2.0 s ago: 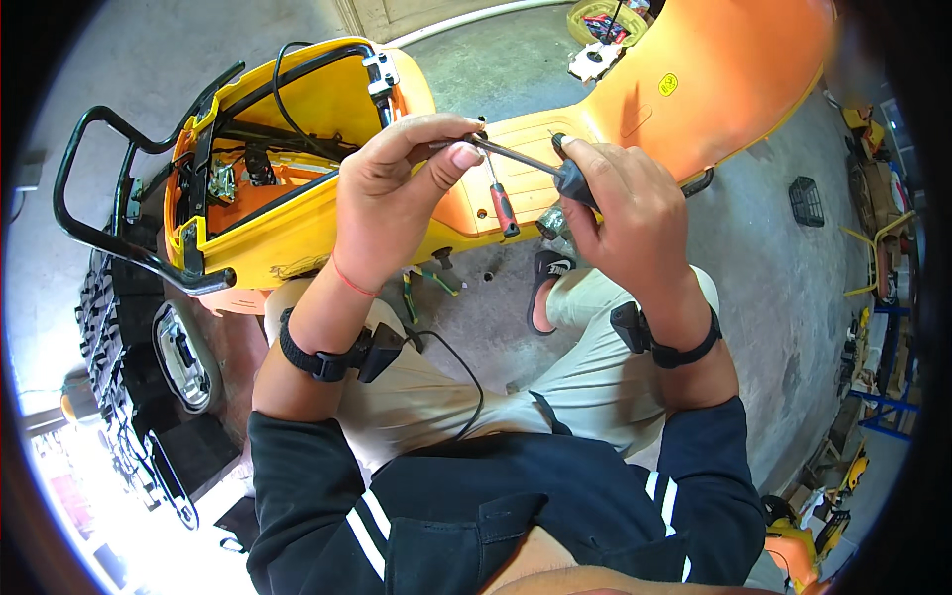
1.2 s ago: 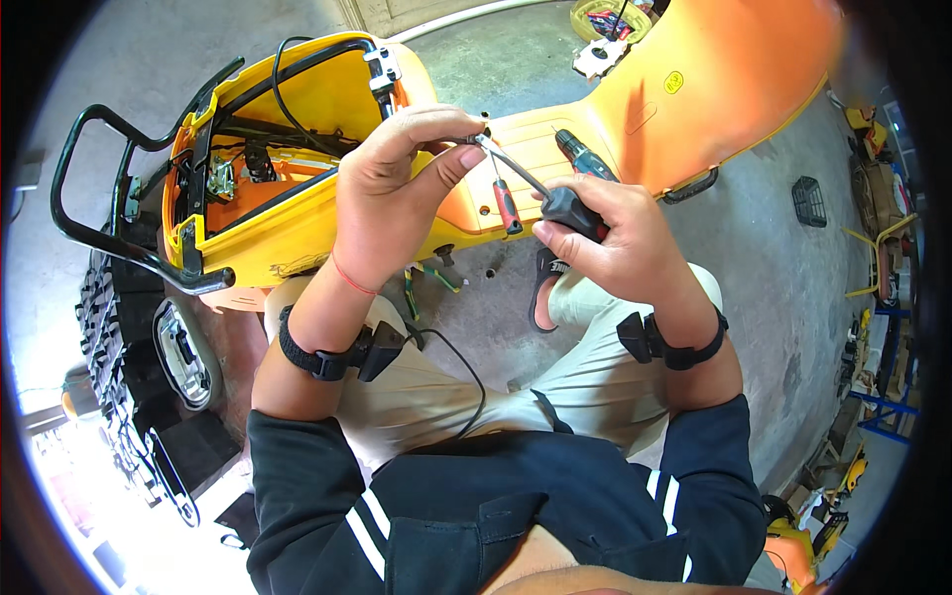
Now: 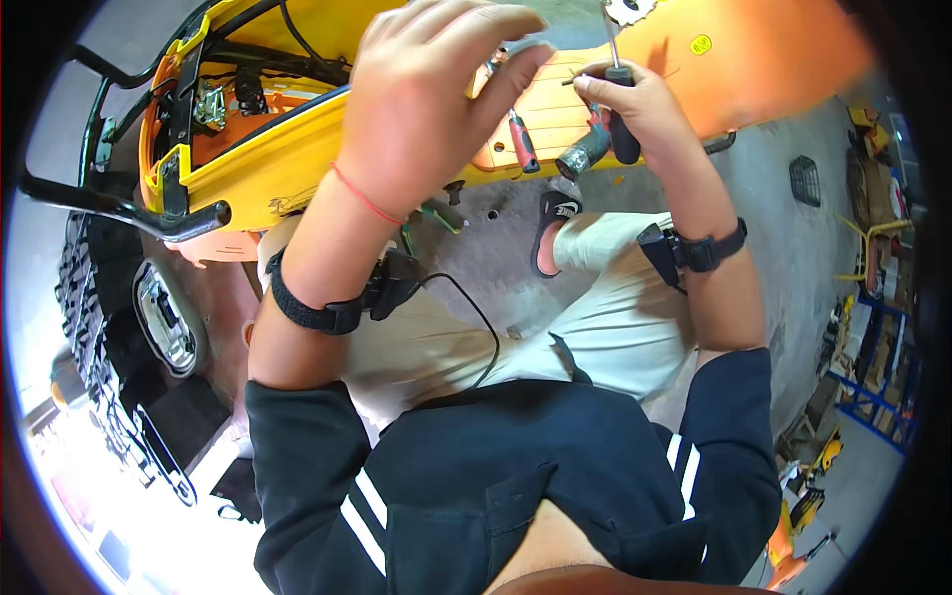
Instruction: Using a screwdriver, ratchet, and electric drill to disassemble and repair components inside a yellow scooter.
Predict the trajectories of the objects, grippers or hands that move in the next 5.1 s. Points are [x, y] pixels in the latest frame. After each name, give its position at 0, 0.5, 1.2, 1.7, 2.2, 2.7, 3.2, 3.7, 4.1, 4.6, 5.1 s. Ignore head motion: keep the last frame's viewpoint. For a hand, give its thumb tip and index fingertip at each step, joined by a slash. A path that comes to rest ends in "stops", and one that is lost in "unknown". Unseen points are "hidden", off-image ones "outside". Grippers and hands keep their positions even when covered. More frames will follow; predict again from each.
black and red screwdriver: [619, 77] [599, 84] [587, 94] [589, 105] [501, 148] [451, 136] [450, 122] outside [356, 8] [357, 17] [352, 18]
red-handled ratchet wrench: [515, 122] [515, 122] [515, 122] [512, 118] [511, 115] [579, 71] [616, 58] [583, 20] [560, 10] [548, 15] [551, 8]
small dark bolt: [570, 80] [541, 77] [466, 76] hidden hidden hidden hidden hidden hidden hidden hidden
left hand: [527, 57]/[526, 21] [512, 128]/[548, 72] [451, 47]/[473, 75] [620, 154]/[590, 146] [506, 190]/[501, 202] [470, 185]/[464, 181] [469, 173]/[440, 133] [339, 16]/[321, 9] [335, 34]/[311, 26] [316, 54]/[311, 36] [312, 57]/[309, 38]
right hand: [573, 77]/[575, 75] [527, 103]/[531, 93] [533, 103]/[555, 96] [613, 42]/[544, 49] [506, 143]/[525, 134] [570, 93]/[568, 88] [607, 61]/[607, 95] [566, 12]/[566, 41] [538, 11]/[546, 16] [526, 15]/outside [526, 10]/outside

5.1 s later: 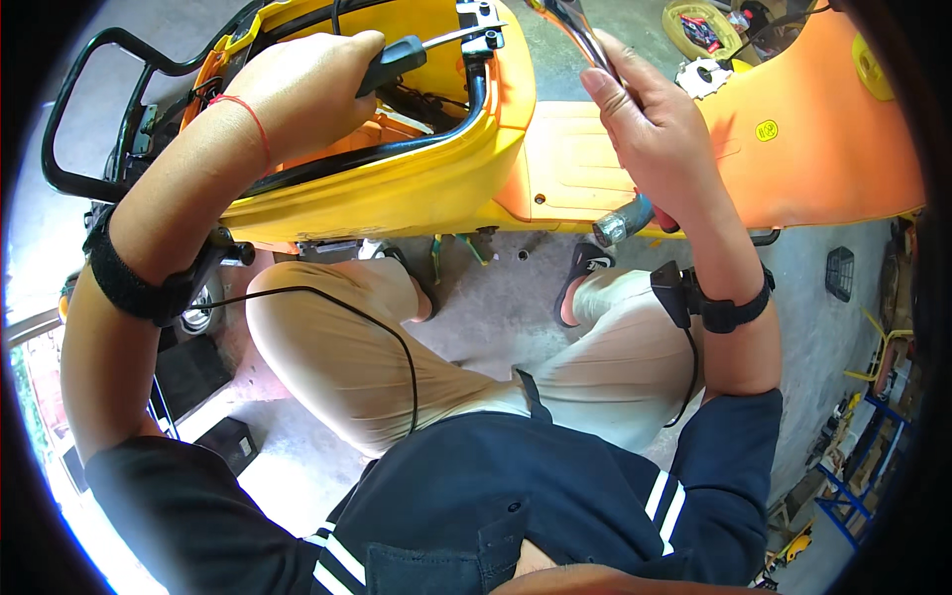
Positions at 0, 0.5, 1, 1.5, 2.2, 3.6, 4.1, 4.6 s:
black and red screwdriver: [405, 54] [400, 51] [406, 47] [405, 46] [408, 46] [351, 29] [393, 47] [405, 56]
red-handled ratchet wrench: [616, 82] [592, 104] [605, 100] [605, 89] [611, 100] [654, 95] [688, 104] [671, 102]
left hand: [358, 91]/[358, 67] [354, 90]/[355, 66] [390, 76]/[379, 57] [375, 79]/[367, 67] [374, 77]/[368, 64] [344, 49]/[347, 44] [374, 84]/[365, 70] [401, 91]/[377, 77]
right hand: [587, 84]/[581, 55] [572, 82]/[569, 41] [581, 93]/[578, 58] [572, 73]/[571, 41] [585, 93]/[580, 90] [646, 81]/[634, 93] [693, 83]/[662, 74] [650, 95]/[646, 88]

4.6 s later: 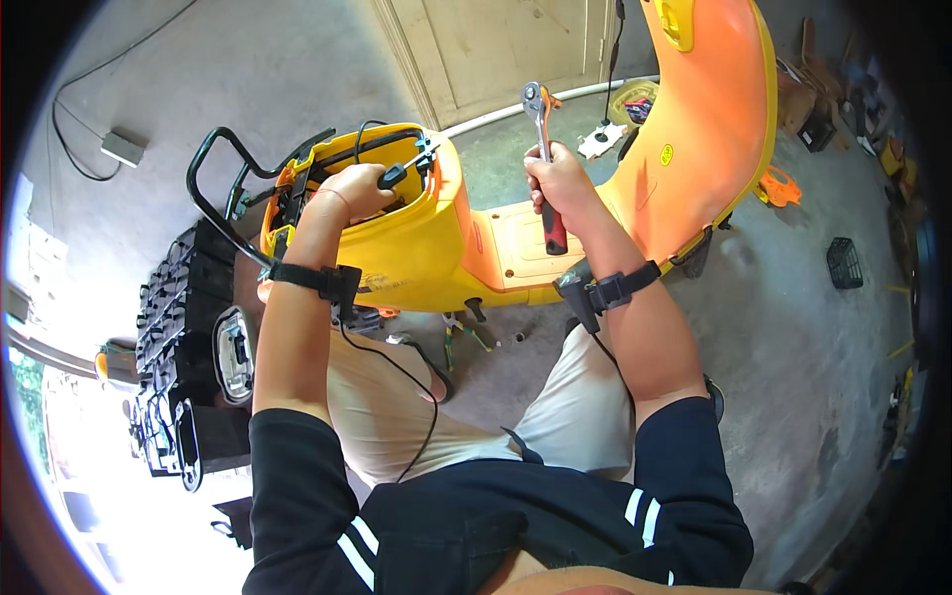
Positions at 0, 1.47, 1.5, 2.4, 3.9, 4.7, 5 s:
red-handled ratchet wrench: [546, 161] [490, 164] [494, 168] [496, 167] [530, 183] [508, 175] [503, 179]
right hand: [527, 161]/[528, 159] [476, 157]/[499, 166] [476, 160]/[499, 167] [488, 172]/[509, 175] [513, 184]/[516, 189] [497, 183]/[497, 184] [491, 184]/[488, 178]

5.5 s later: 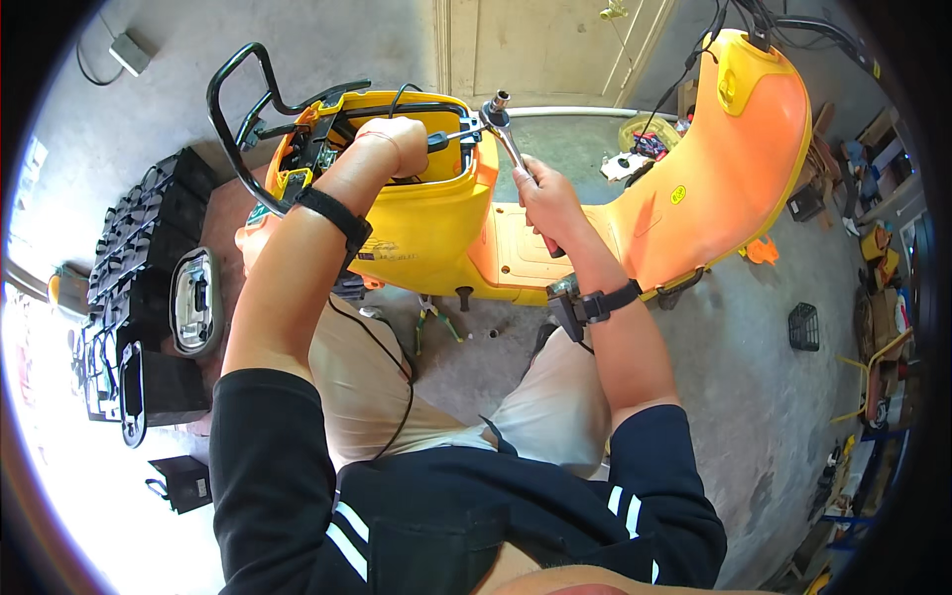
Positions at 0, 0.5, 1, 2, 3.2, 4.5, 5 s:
black and red screwdriver: [437, 141] [440, 140] [432, 138] [434, 144] [435, 142] [427, 132] [496, 237]
red-handled ratchet wrench: [525, 174] [524, 163] [545, 170] [516, 168] [519, 164] [573, 184] [623, 217]
left hand: [411, 157]/[407, 156] [415, 157]/[410, 155] [412, 157]/[402, 152] [411, 160]/[404, 156] [409, 157]/[404, 156] [405, 145]/[396, 139] [507, 261]/[494, 291]
right hand: [519, 171]/[514, 163] [522, 160]/[517, 158] [542, 168]/[538, 176] [511, 160]/[516, 143] [515, 157]/[527, 138] [562, 169]/[558, 177] [602, 199]/[603, 203]

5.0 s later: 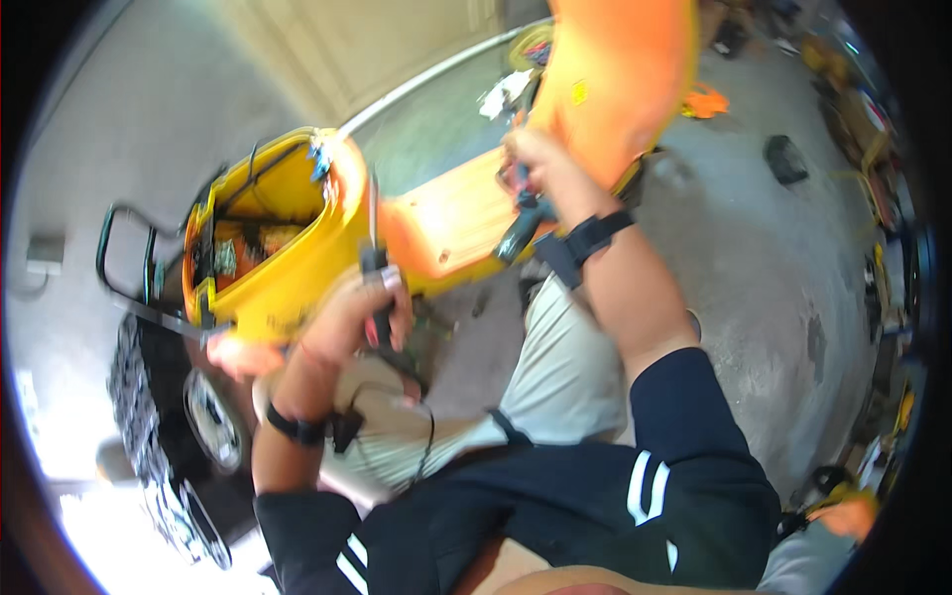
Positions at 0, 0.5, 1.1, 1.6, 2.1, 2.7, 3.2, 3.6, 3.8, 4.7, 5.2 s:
black and red screwdriver: [373, 260] [383, 204] [402, 224] [379, 238] [383, 238] [389, 233] [407, 229] [467, 204] [472, 196] [441, 232] [437, 227]
red-handled ratchet wrench: [519, 152] [523, 176] [504, 179] [474, 221] [473, 232] [471, 241] stops
small dark bolt: hidden hidden hidden hidden hidden hidden hidden [411, 282] [404, 271] [364, 210] [361, 208]
left hand: [395, 278]/[401, 312] [397, 221]/[405, 238] [419, 242]/[427, 253] [398, 265]/[399, 266] [399, 263]/[400, 264] [404, 243]/[406, 265] [417, 235]/[431, 255] [412, 257]/[427, 239] [415, 245]/[416, 220] [345, 214]/[345, 196] [344, 213]/[343, 197]
right hand: [498, 141]/[500, 145] [512, 161]/[510, 166] [506, 173]/[503, 175] [474, 217]/[482, 206] [472, 251]/[481, 235] [471, 196]/[495, 204] [407, 211]/[390, 242] [451, 170]/[444, 195] [459, 207]/[452, 199] [444, 251]/[430, 218] [443, 246]/[428, 207]

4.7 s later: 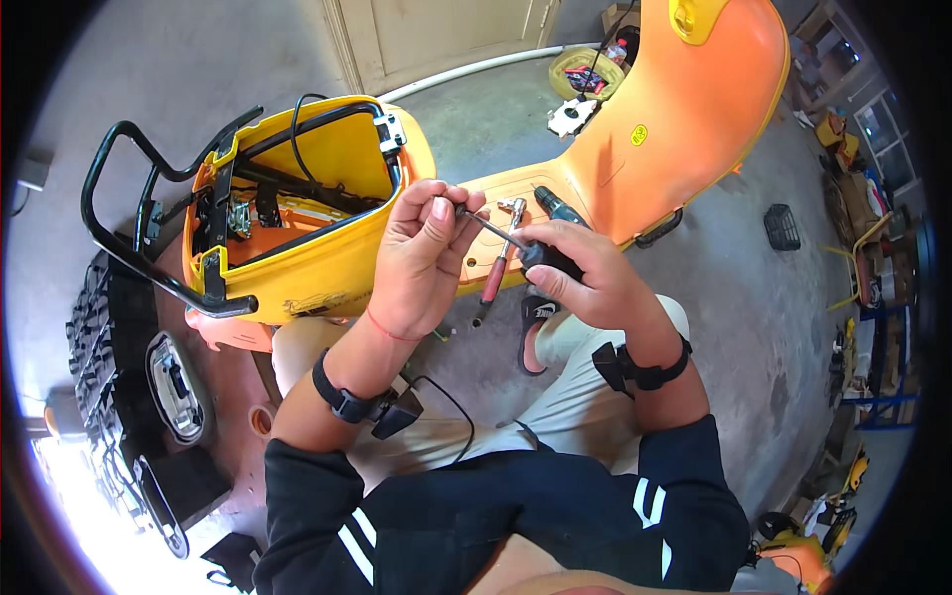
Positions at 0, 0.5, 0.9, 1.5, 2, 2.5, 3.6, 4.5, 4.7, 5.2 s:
black and red screwdriver: [534, 254] [532, 248] [532, 250] [532, 236] [532, 259] [539, 267] [523, 253] [449, 105] [441, 106] [430, 113]
small dark bolt: [460, 210] [454, 206] [453, 207] [458, 210] [458, 215] [458, 209] [483, 244] [417, 128] [412, 129] hidden
left hand: [436, 208]/[439, 187] [433, 207]/[434, 188] [431, 205]/[429, 186] [442, 206]/[438, 190] [442, 209]/[439, 194] [438, 203]/[435, 189] [468, 226]/[474, 233] [392, 222]/[380, 201] [390, 228]/[382, 205] [390, 230]/[384, 202]
right hand: [534, 275]/[523, 236] [531, 269]/[530, 225] [533, 267]/[531, 227] [552, 259]/[535, 222] [531, 280]/[522, 237] [547, 256]/[506, 261] [490, 264]/[498, 236] [417, 120]/[422, 105] [413, 121]/[417, 108] [410, 123]/[414, 107]

